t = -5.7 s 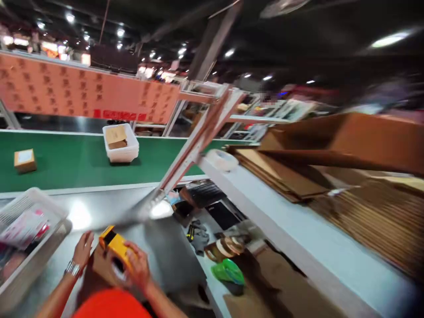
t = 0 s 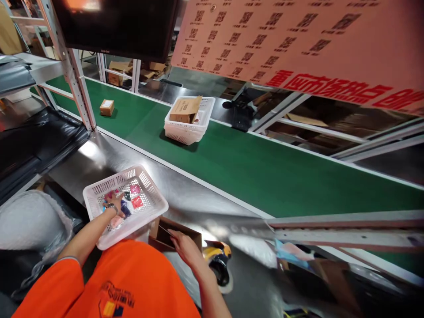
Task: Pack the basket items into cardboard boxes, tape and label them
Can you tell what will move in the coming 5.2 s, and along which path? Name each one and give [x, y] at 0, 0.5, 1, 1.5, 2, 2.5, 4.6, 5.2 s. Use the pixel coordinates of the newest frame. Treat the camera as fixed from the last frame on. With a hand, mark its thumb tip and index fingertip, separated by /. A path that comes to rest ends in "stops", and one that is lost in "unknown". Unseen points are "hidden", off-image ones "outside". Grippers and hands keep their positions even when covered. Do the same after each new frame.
small brown cardboard box: [176, 237] [176, 237] [176, 240] [179, 245] [173, 247] [172, 243] [170, 242] [170, 235]
bunch of blue and purple packets: [123, 208] [138, 213] [160, 222] [176, 240] [162, 237] [162, 237] [162, 237] hidden
bunch of small pink, red and dark packets: [132, 199] [132, 199] [132, 199] [132, 199] [137, 197] [125, 197] [148, 206] [180, 236]
right hand: [172, 237]/[165, 231] [171, 242]/[167, 236] [174, 253]/[170, 245] [186, 255]/[182, 250] [190, 250]/[194, 240] [189, 245]/[189, 241] [190, 246]/[187, 241] [194, 233]/[187, 228]

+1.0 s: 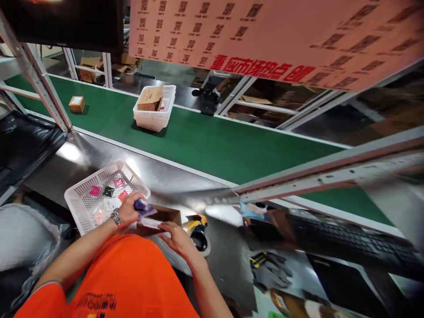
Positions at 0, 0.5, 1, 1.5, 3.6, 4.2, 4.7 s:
bunch of blue and purple packets: [143, 208] [160, 221] [149, 222] [149, 222] [149, 222] hidden hidden
bunch of small pink, red and dark packets: [109, 192] [109, 192] [118, 189] [109, 192] [131, 196] [159, 215] [163, 220]
left hand: [149, 213]/[152, 206] [147, 222]/[167, 205] [118, 203]/[125, 185] [98, 211]/[102, 197] [129, 206]/[130, 199] [154, 220]/[155, 213] [153, 212]/[158, 200]
right hand: [159, 233]/[155, 227] [169, 232]/[166, 228] [173, 226]/[176, 218] [172, 223]/[172, 220] [172, 224]/[171, 220] [174, 211]/[169, 209] [164, 225]/[158, 222]

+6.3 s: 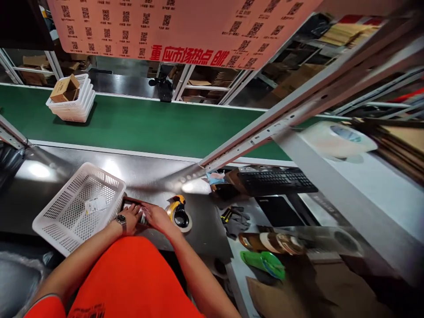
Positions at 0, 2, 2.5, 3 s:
small brown cardboard box: [136, 215] [143, 216] [147, 218] [150, 219]
yellow tape dispenser: [180, 215] [180, 215] [181, 214] [164, 214]
left hand: [135, 231]/[142, 213] [143, 210]/[133, 193] unknown
right hand: [146, 213]/[141, 206] [157, 214]/[156, 214] [170, 216]/[179, 206] [177, 207]/[169, 204]

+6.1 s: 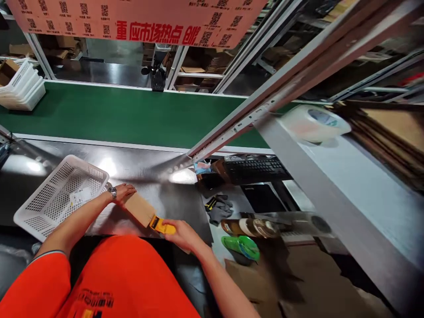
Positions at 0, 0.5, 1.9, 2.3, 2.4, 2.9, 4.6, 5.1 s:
small brown cardboard box: [138, 208] [135, 197] [135, 188] [131, 183] stops
yellow tape dispenser: [167, 230] [178, 206] stops
white shipping label: [80, 197] [80, 197] hidden [115, 191] [116, 195] [120, 189] stops
left hand: [132, 205]/[137, 193] [131, 204]/[127, 189] unknown
right hand: [168, 236]/[162, 227] [169, 209]/[176, 199] [134, 189]/[137, 180] [122, 181]/[124, 175] [120, 189]/[121, 190] [125, 195]/[122, 200] [130, 202]/[129, 206] [129, 200]/[128, 204]

